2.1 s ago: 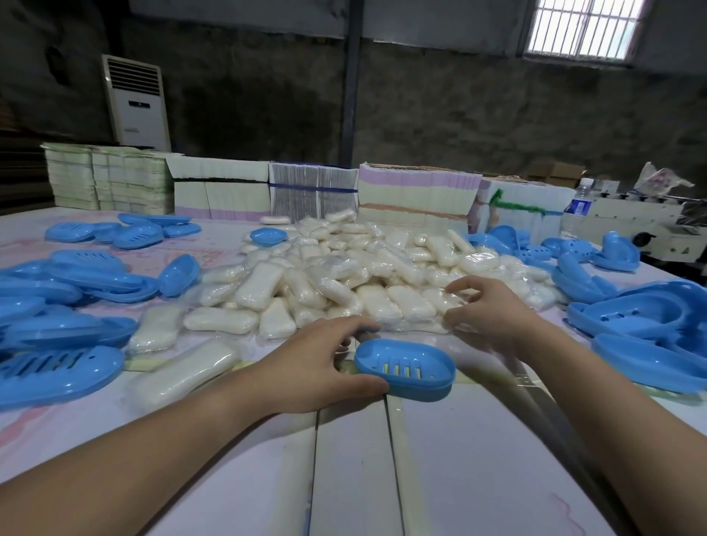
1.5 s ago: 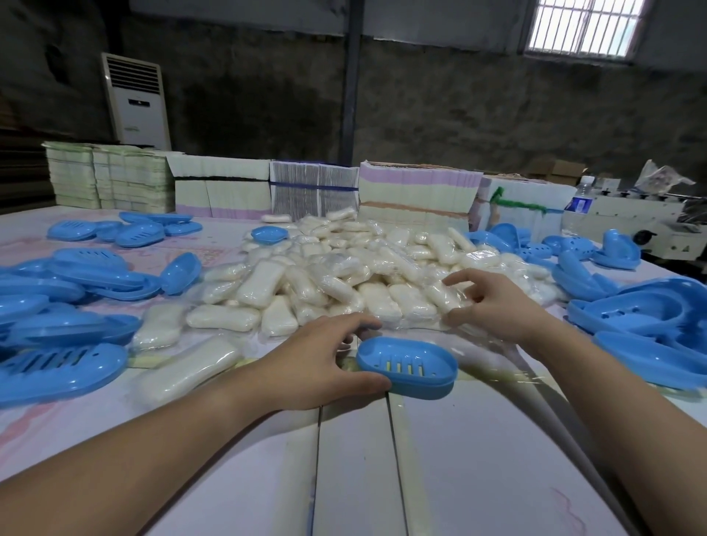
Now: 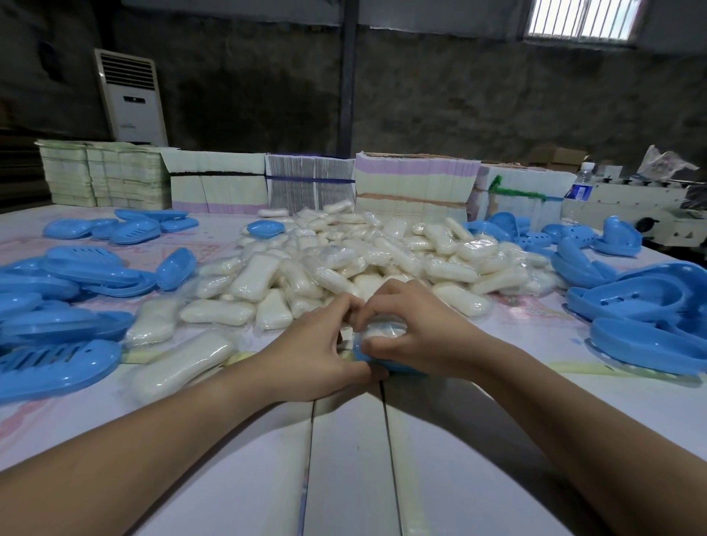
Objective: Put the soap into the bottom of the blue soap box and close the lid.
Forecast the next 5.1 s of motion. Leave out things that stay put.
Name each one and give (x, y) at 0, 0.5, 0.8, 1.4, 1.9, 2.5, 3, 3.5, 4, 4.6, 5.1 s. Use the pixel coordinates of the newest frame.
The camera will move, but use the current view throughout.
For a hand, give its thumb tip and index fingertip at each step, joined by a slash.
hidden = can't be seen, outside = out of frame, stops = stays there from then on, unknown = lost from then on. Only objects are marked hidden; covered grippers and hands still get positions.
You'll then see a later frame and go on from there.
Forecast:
blue slotted soap box bottom: (392, 362) (394, 361) (401, 360) (405, 357) (403, 357) (404, 359) (404, 357) (410, 362) (409, 370) (411, 361) (407, 345)
wrapped white soap bar: (386, 335) (389, 342) (395, 345) (406, 344) (405, 345) (405, 345) (406, 345) (408, 349) hidden hidden hidden
blue soap box lid with heart holes: (648, 346) (648, 346) (648, 346) (639, 345) (555, 328) (497, 298) (490, 301) (445, 312) (418, 343) (418, 340) (414, 329)
left hand: (385, 369)/(377, 319) (381, 368)/(378, 323) (386, 370)/(377, 337) (392, 378)/(383, 330) (381, 380)/(385, 331) (383, 380)/(384, 331) (388, 378)/(383, 332) (389, 381)/(381, 319) (390, 379)/(382, 319) (388, 361)/(390, 311) (388, 358)/(392, 312)
right hand: (357, 346)/(354, 336) (365, 338)/(358, 337) (372, 322)/(366, 320) (567, 309)/(579, 302) (531, 327)/(510, 307) (503, 293)/(498, 276) (475, 329)/(481, 285) (438, 336)/(421, 308) (415, 357)/(410, 333) (420, 379)/(402, 317) (428, 357)/(408, 317)

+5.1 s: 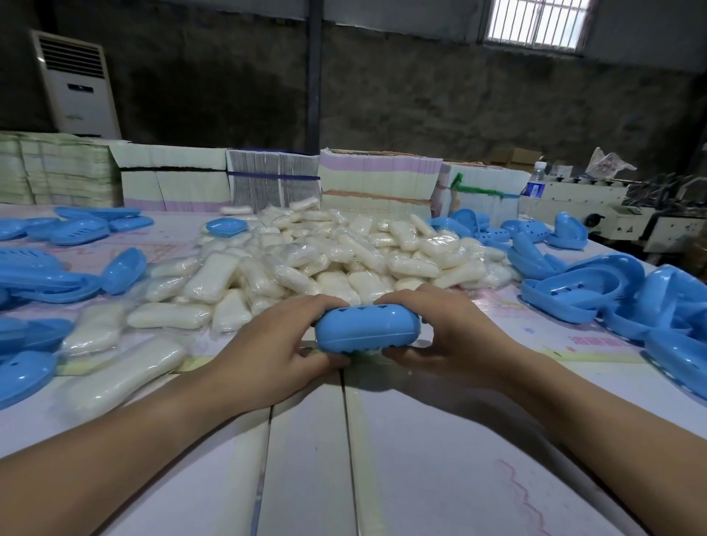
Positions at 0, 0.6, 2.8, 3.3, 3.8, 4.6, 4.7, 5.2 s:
blue slotted soap box bottom: (368, 340) (365, 330) hidden outside outside hidden hidden hidden
blue soap box lid with heart holes: (368, 324) (366, 313) hidden outside outside hidden hidden hidden
blue slotted soap box bottom: (124, 271) (124, 271) (124, 271) (124, 271) (124, 271) (124, 271) (124, 271) (129, 255)

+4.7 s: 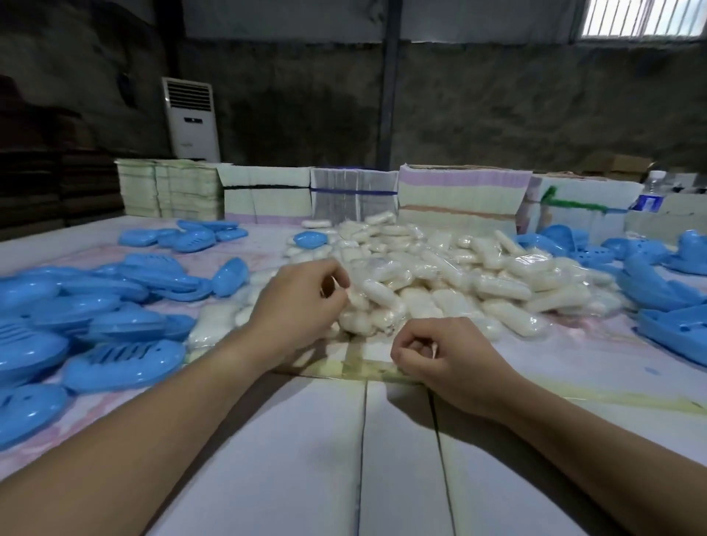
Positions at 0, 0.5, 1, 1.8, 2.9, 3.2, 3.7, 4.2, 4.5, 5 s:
blue slotted soap box bottom: (230, 276) (235, 264) (309, 237) (445, 366) (439, 369) (438, 375) (438, 380) (439, 380) (442, 378) (457, 375)
wrapped white soap bar: (456, 305) (456, 305) (456, 305) (456, 305) (471, 304) (437, 347) (437, 364) (434, 365) (433, 364) (439, 364)
left hand: (344, 288)/(349, 289) (244, 281)/(239, 282) (300, 254)/(304, 252) (424, 391)/(411, 376) (422, 387)/(402, 328) (421, 388)/(405, 332) (418, 390)/(408, 354) (417, 393)/(408, 355) (417, 393)/(411, 355) (419, 399)/(418, 347)
right hand: (401, 354)/(397, 364) (394, 358)/(390, 372) (403, 341)/(400, 354) (460, 305)/(468, 286) (476, 318)/(473, 304) (446, 366)/(436, 336) (475, 369)/(467, 347) (460, 365)/(456, 354) (462, 361)/(455, 351) (570, 305)/(565, 294)

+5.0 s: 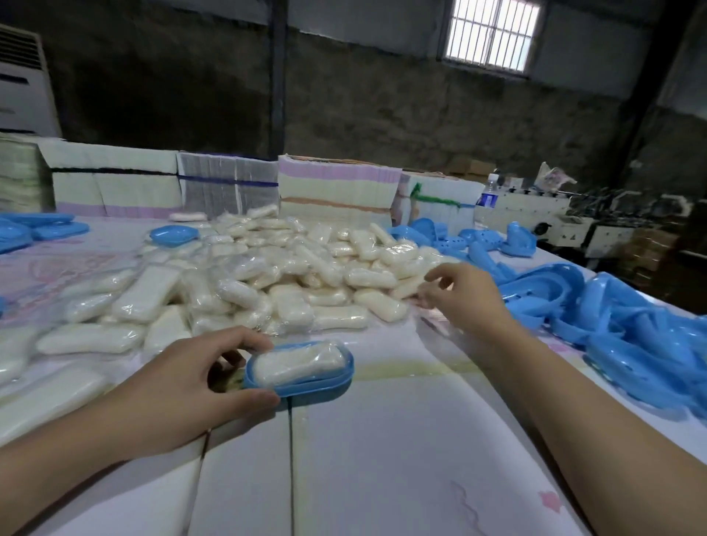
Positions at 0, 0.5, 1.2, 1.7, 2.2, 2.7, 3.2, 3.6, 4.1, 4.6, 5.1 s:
blue slotted soap box bottom: (299, 377) (302, 377) (304, 377) (303, 380) (300, 384) (298, 382) (296, 387) (296, 389) (295, 386) (296, 377) (288, 352)
wrapped white soap bar: (298, 364) (300, 363) (301, 364) (286, 372) (265, 376) (283, 370) hidden hidden hidden hidden hidden
blue soap box lid with heart holes: (532, 292) (504, 290) (427, 257) (312, 338) (292, 353) (294, 348) (288, 363) (288, 365) (282, 367) (275, 364) (276, 345)
left hand: (270, 407)/(278, 348) (268, 410)/(275, 340) (269, 411)/(276, 341) (275, 406)/(285, 346) (274, 402)/(280, 340) (274, 399)/(276, 333) (273, 396)/(276, 339) (275, 398)/(274, 342) (278, 401)/(287, 331) (282, 395)/(286, 327) (278, 367)/(266, 310)
right hand: (425, 290)/(421, 280) (468, 304)/(454, 289) (427, 256)/(444, 213) (352, 361)/(328, 300) (318, 380)/(302, 307) (316, 366)/(315, 327) (311, 387)/(300, 331) (311, 393)/(299, 333) (299, 390)/(295, 339) (299, 395)/(287, 338) (291, 362)/(283, 322)

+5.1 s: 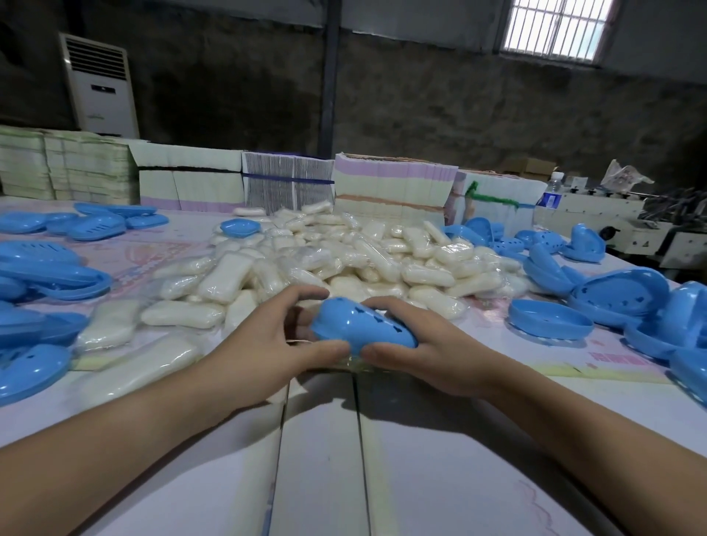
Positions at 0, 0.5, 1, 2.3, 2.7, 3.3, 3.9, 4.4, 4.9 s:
blue slotted soap box bottom: (356, 338) (342, 319) (343, 328) (365, 339) (383, 313) hidden hidden outside outside
blue soap box lid with heart holes: (366, 325) (354, 304) (352, 314) (367, 325) (389, 299) hidden hidden outside outside
left hand: (345, 352)/(334, 298) (339, 314)/(343, 294) (338, 314)/(346, 290) (342, 352)/(342, 306) (348, 349)/(345, 281) unknown
right hand: (362, 347)/(351, 310) (348, 317)/(341, 288) (346, 322)/(337, 281) (372, 346)/(350, 296) (382, 337)/(365, 270) unknown

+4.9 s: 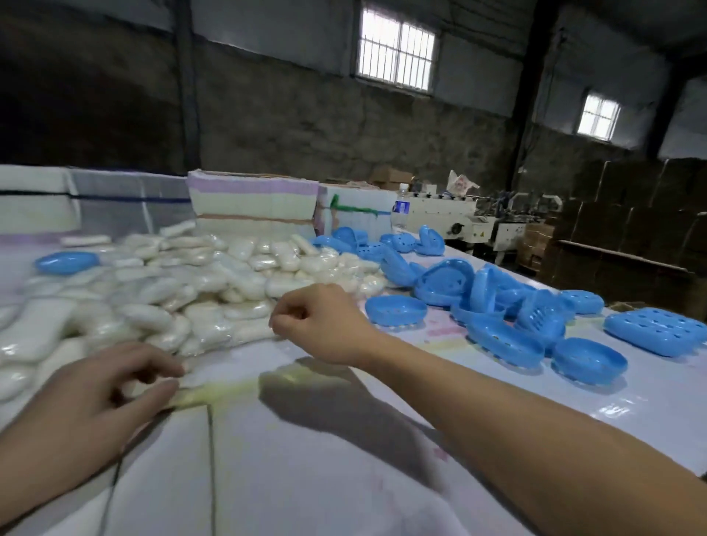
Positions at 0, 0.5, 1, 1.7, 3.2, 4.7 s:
blue slotted soap box bottom: hidden outside outside outside (90, 449) (140, 405)
wrapped white soap bar: (245, 332) (245, 332) (245, 332) (245, 332) hidden (244, 306)

